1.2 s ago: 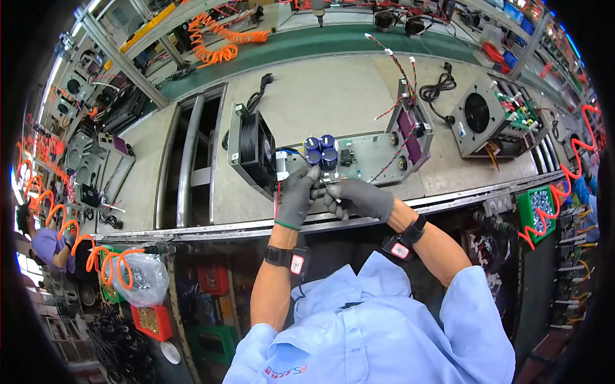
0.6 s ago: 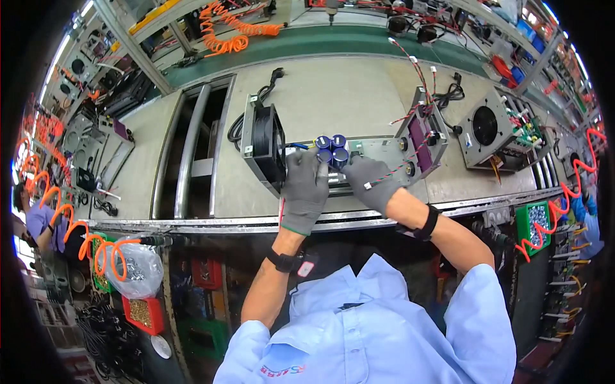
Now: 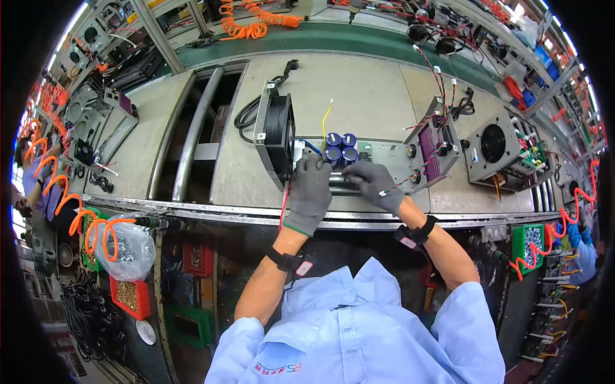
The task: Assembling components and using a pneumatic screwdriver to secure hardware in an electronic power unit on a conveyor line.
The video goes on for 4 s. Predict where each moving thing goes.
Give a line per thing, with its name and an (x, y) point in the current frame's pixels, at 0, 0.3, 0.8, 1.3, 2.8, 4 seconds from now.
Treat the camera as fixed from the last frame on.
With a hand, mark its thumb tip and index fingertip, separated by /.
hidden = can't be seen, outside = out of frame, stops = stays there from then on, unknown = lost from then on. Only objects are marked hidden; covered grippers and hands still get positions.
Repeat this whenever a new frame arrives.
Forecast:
left hand: (321, 177)/(327, 168) (322, 178)/(328, 169) (321, 179)/(327, 170) (322, 182)/(329, 170) (321, 175)/(318, 166) (288, 206)/(287, 204)
right hand: (351, 176)/(346, 170) (353, 177)/(347, 170) (354, 180)/(348, 175) (355, 183)/(347, 176) (316, 133)/(309, 129) (303, 205)/(302, 210)

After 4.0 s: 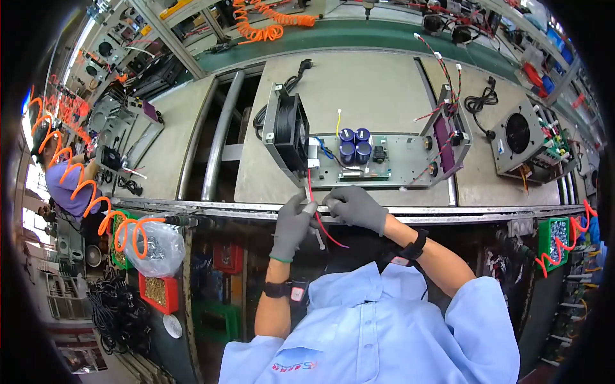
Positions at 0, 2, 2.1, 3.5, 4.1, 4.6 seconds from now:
red wire: (316, 213) (316, 213) (316, 213) (348, 192) (355, 155) (351, 158)
white wire: (311, 204) (357, 138) (355, 139) (348, 140) stops
left hand: (314, 202)/(314, 201) (338, 166)/(339, 144) (337, 167)/(339, 145) (353, 183)/(353, 194) (353, 176)/(352, 171) (353, 179)/(353, 174)
right hand: (329, 202)/(328, 206) (368, 167)/(373, 168) (368, 167)/(373, 167) (380, 218)/(386, 214) (393, 154)/(390, 149) (392, 157)/(392, 156)

